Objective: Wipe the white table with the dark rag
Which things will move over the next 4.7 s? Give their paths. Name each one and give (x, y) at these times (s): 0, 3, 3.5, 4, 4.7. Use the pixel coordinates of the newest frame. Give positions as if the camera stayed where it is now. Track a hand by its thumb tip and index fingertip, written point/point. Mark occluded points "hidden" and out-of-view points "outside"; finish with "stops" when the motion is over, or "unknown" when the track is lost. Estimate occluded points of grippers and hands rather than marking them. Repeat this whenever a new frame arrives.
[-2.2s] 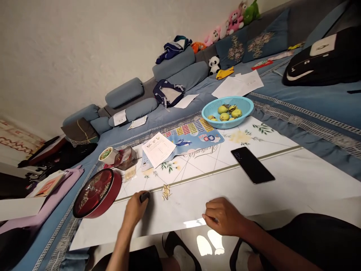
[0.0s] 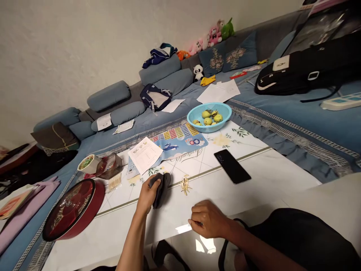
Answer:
dark gray rag: (160, 187) (163, 185) (168, 202) (163, 212) (184, 194)
right hand: (191, 218)/(202, 226) (161, 188)/(160, 182) (164, 206)/(164, 199) (160, 204)/(162, 199) (195, 167)/(195, 169)

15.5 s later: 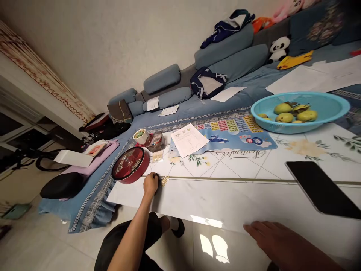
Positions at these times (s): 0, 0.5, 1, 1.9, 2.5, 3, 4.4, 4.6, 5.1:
dark gray rag: (156, 179) (167, 167) (169, 179) (208, 173) (201, 172) (177, 168) (218, 189) (217, 183) (210, 173)
small pile of pale seed shells: (165, 181) (197, 187) (197, 187) (218, 191) (214, 190) (214, 190) (241, 184) (282, 190) (282, 190)
left hand: (156, 176)/(158, 175) (168, 166)/(169, 166) (171, 175)/(173, 175) (204, 169)/(206, 169) (203, 162)/(202, 167) (180, 167)/(177, 164) (217, 194)/(215, 186) (214, 182)/(214, 176) (212, 173)/(212, 169)

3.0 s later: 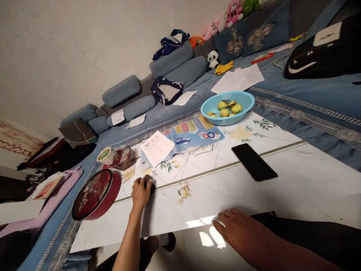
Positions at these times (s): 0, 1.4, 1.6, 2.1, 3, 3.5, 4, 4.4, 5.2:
dark gray rag: (148, 183) (188, 191) (185, 186) (179, 178) (215, 167) (220, 188) (181, 177) (168, 189) (197, 212)
small pile of pale seed shells: (184, 193) (189, 187) (207, 186) (207, 186) (207, 186) (207, 186) (207, 186) (176, 205) (167, 205)
left hand: (150, 181)/(147, 179) (187, 196)/(186, 189) (182, 186)/(182, 179) (179, 177)/(180, 173) (213, 172)/(221, 173) (215, 190)/(221, 194) (180, 181)/(186, 183) (169, 189)/(175, 191) (195, 214)/(195, 214)
right hand: (228, 231)/(221, 230) (225, 236)/(218, 232) (225, 232)/(220, 230) (226, 235)/(221, 232) (227, 241)/(220, 233) (233, 247)/(225, 240) (239, 251)/(224, 239) (240, 253)/(222, 239) (234, 248)/(222, 240)

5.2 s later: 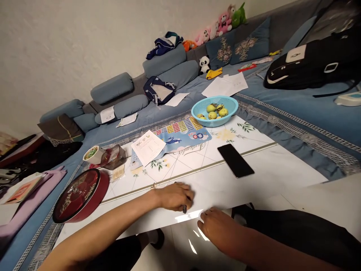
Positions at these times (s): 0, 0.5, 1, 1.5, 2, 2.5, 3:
dark gray rag: (185, 206) (151, 171) (131, 199) (146, 187) (150, 187) (159, 193) (138, 196)
left hand: (183, 208)/(183, 208) (151, 173)/(156, 170) (131, 197)/(132, 195) (146, 181)/(147, 178) (152, 184)/(155, 180) (158, 182)/(161, 179) (125, 184)/(130, 182)
right hand: (216, 237)/(206, 230) (217, 232)/(208, 230) (210, 235)/(202, 235) (207, 228)/(208, 233) (211, 233)/(205, 232) (207, 233)/(202, 231) (210, 230)/(205, 231)

